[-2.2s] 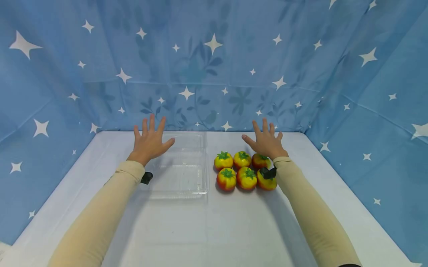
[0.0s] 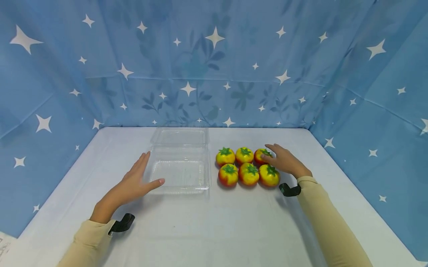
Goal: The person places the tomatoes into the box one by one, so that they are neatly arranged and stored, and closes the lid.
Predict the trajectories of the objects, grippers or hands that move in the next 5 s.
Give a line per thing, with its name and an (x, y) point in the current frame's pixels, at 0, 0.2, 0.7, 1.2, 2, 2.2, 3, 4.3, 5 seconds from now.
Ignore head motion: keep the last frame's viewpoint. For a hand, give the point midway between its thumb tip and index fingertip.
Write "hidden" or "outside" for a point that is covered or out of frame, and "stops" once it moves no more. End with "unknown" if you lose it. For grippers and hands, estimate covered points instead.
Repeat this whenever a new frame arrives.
red and yellow tomato: (263, 156) (263, 156) (263, 156) (263, 155) (264, 143) (261, 142) (230, 136) (161, 157) (158, 158)
right hand: (267, 152) (266, 153) (263, 153) (263, 152) (263, 138) (260, 136) (231, 132) (162, 155) (158, 157)

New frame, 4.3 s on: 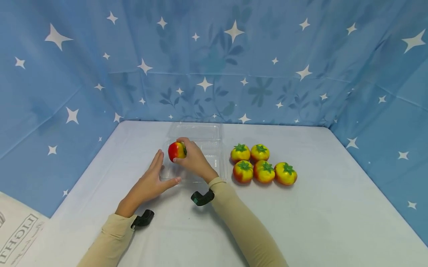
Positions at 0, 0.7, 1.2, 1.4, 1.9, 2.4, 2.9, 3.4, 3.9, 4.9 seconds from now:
red and yellow tomato: (286, 174) (286, 174) (286, 174) (286, 174) (286, 174) (286, 174) (286, 174) (287, 173) (293, 158) (244, 151)
right hand: (178, 150) (175, 151) (178, 149) (182, 147) (208, 146) (263, 143) (284, 158) (283, 169) (289, 154) (240, 150)

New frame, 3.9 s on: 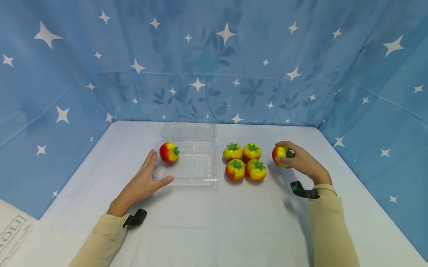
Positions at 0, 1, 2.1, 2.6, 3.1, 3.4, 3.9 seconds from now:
red and yellow tomato: (282, 156) (235, 150) (172, 165) (164, 168) stops
right hand: (279, 153) (231, 149) (171, 160) (163, 165) (167, 162) (180, 150) (218, 128)

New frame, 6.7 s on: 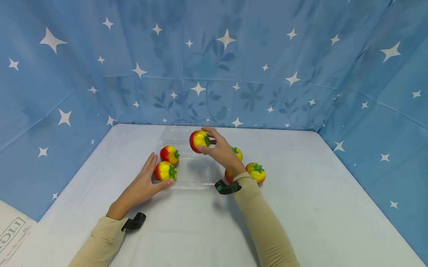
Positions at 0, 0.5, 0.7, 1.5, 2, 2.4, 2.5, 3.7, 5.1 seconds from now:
red and yellow tomato: (200, 142) (187, 154) stops
right hand: (202, 138) (187, 152) (185, 155) (188, 155) (191, 152) (198, 145) (202, 143) (251, 159) (255, 162)

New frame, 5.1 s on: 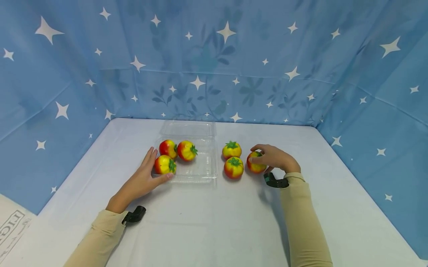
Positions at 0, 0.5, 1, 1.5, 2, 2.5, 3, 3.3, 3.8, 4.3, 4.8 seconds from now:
red and yellow tomato: (257, 162) (254, 150) (238, 143) (211, 150) (190, 163) (185, 165) stops
right hand: (253, 157) (252, 146) (237, 139) (211, 149) (190, 163) (184, 164) (183, 163) (183, 163) (186, 161) (196, 149) (214, 137)

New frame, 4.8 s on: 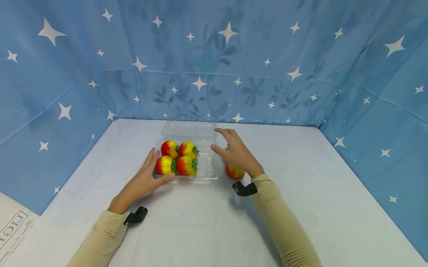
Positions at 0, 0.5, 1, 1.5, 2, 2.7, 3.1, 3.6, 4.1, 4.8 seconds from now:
red and yellow tomato: (234, 151) (234, 151) (234, 151) (237, 149) (240, 148) (238, 139) (227, 138) (211, 142) (203, 149) (203, 152)
right hand: (215, 138) (235, 135) (237, 144) (238, 147) (244, 147) (241, 134) (232, 135) (217, 139) (210, 148) (208, 150)

